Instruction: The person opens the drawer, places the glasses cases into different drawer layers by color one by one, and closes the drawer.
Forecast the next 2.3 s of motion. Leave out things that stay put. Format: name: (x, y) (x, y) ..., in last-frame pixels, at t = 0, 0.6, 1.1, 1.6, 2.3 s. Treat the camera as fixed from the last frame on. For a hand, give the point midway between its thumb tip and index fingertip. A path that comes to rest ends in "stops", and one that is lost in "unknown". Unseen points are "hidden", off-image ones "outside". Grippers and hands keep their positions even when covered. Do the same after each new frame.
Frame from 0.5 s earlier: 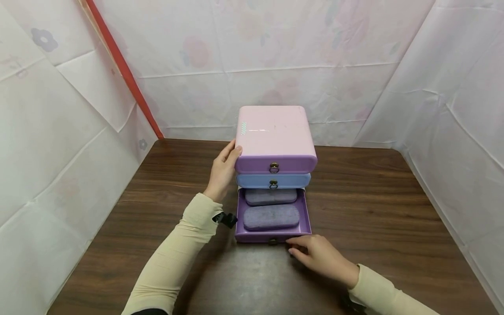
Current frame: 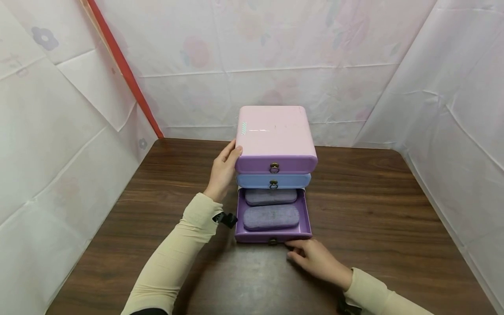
right hand: (279, 251) (274, 251) (272, 250) (269, 250) (263, 249)

